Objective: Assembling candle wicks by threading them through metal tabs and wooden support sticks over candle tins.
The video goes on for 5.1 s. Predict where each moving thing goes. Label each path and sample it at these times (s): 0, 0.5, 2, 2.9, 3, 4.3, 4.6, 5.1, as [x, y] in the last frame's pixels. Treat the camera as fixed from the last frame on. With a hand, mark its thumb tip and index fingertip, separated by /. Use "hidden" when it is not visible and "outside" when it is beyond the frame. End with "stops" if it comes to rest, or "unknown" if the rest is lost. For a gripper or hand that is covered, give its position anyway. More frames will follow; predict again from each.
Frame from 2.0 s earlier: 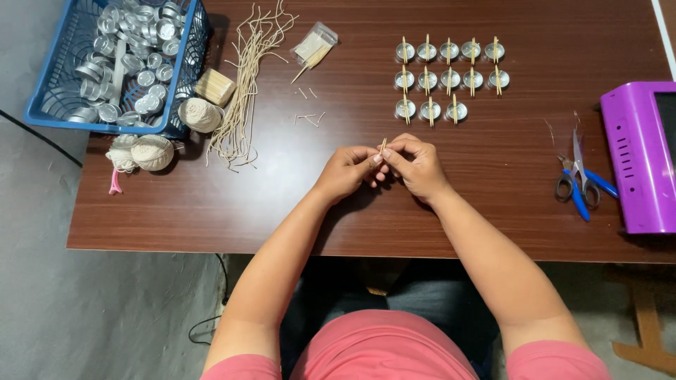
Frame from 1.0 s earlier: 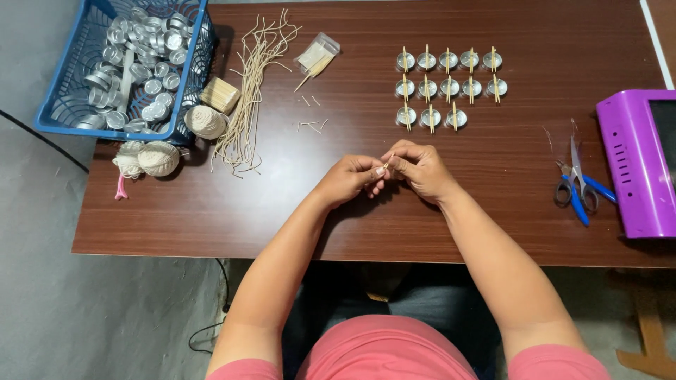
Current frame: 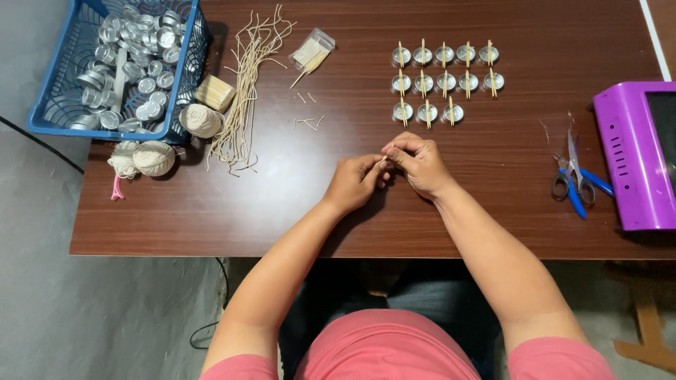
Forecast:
thin wire piece: [546, 131] [546, 131] hidden hidden hidden [476, 202] [476, 205] hidden
right hand: [381, 150]/[379, 152] [392, 148]/[389, 154] [548, 134]/[546, 139] [516, 187]/[513, 168] [514, 193]/[506, 170] [480, 214]/[480, 207] [480, 215]/[484, 200] [447, 259]/[455, 236]

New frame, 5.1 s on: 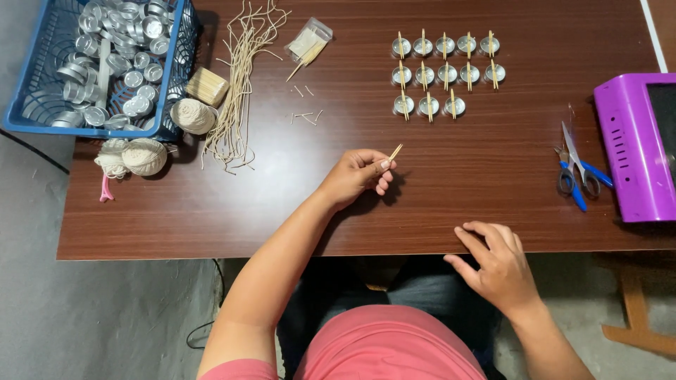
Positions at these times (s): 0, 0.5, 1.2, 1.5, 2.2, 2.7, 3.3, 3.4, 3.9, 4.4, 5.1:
right hand: [449, 253]/[457, 230] [449, 255]/[450, 253] [402, 128]/[406, 123] [401, 136]/[401, 126] [395, 155]/[388, 151] [396, 170]/[387, 169] [389, 173]/[385, 166] [390, 170]/[384, 162] [392, 165]/[384, 152] [390, 160]/[386, 156] [392, 153]/[396, 151]

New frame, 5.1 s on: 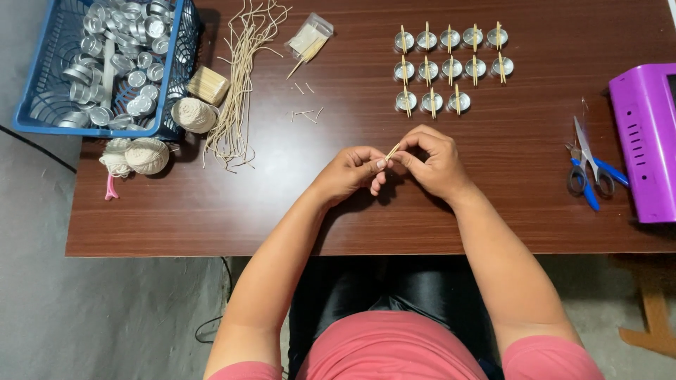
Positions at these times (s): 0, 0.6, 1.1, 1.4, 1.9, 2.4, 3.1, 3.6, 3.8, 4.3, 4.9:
left hand: [386, 162]/[391, 163] [385, 166]/[393, 153] [384, 164]/[388, 148] [384, 156]/[388, 142] [384, 152]/[387, 137] [384, 154]/[388, 141] [381, 151]/[384, 145] [379, 149]/[383, 155] [374, 147]/[379, 156] [379, 154]/[384, 155] [380, 150]/[382, 147]
right hand: [392, 152]/[397, 151] [391, 151]/[395, 150] [390, 152]/[397, 152] [392, 149]/[395, 149] [392, 146]/[394, 150] [388, 144]/[393, 146] [387, 143]/[390, 139] stops

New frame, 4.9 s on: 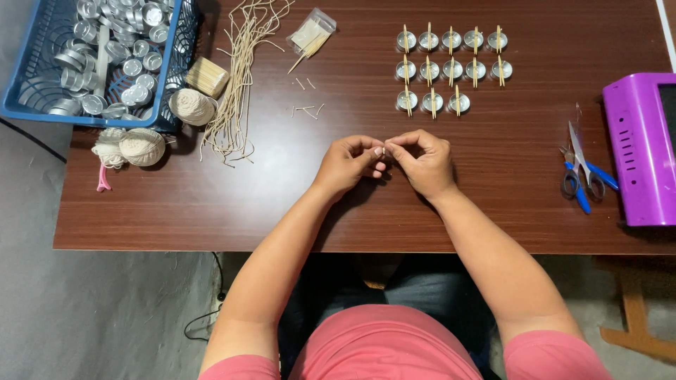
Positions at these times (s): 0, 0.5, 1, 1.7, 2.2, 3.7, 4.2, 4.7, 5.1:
right hand: [388, 144]/[391, 139] [383, 146]/[387, 143] [382, 150]/[381, 149] [388, 148]/[390, 148] [393, 155]/[391, 152] [384, 158]/[383, 149] [387, 148]/[385, 136] [384, 150]/[384, 145] [385, 149]/[388, 150]

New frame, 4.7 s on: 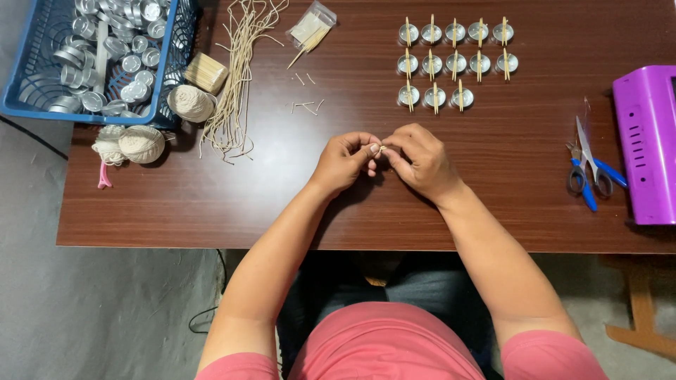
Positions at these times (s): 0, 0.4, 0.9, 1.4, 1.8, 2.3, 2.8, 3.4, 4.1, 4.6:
pair of wooden sticks with wick: [381, 148] [382, 150] [388, 156] [396, 158] [398, 158] [401, 160] [390, 139] [394, 148] stops
left hand: [378, 145]/[381, 144] [379, 148]/[383, 147] [385, 151]/[388, 149] [389, 158]/[395, 156] [393, 170]/[402, 162] [397, 175]/[404, 168] [379, 140]/[381, 133] [385, 147]/[383, 142] stops
right hand: [383, 147]/[383, 142] [385, 146]/[387, 147] [391, 147]/[389, 151] [395, 150]/[395, 156] [400, 156]/[399, 162] [400, 159]/[401, 165] [412, 131]/[398, 131] [390, 151]/[387, 143] stops

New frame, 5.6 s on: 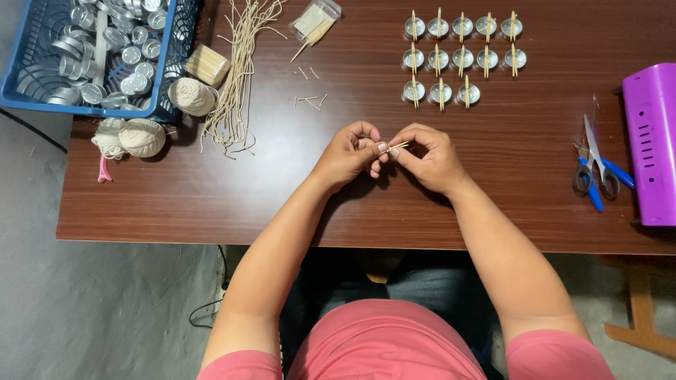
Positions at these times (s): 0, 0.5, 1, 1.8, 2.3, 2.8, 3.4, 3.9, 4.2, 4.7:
left hand: [387, 145]/[382, 139] [384, 141]/[379, 135] [388, 148]/[388, 145] [387, 145]/[390, 147] [385, 146]/[389, 148] [385, 146]/[388, 149] [387, 148]/[388, 151] [391, 149]/[392, 150] [391, 146]/[394, 145] [388, 153]/[387, 150]
right hand: [391, 150]/[390, 145] [400, 138]/[399, 132] [401, 131]/[398, 131] [392, 140]/[390, 142] [392, 138]/[387, 138] [391, 141]/[390, 142] [391, 139]/[388, 143] [403, 130]/[398, 131] [401, 129]/[400, 129] [392, 140]/[390, 141]

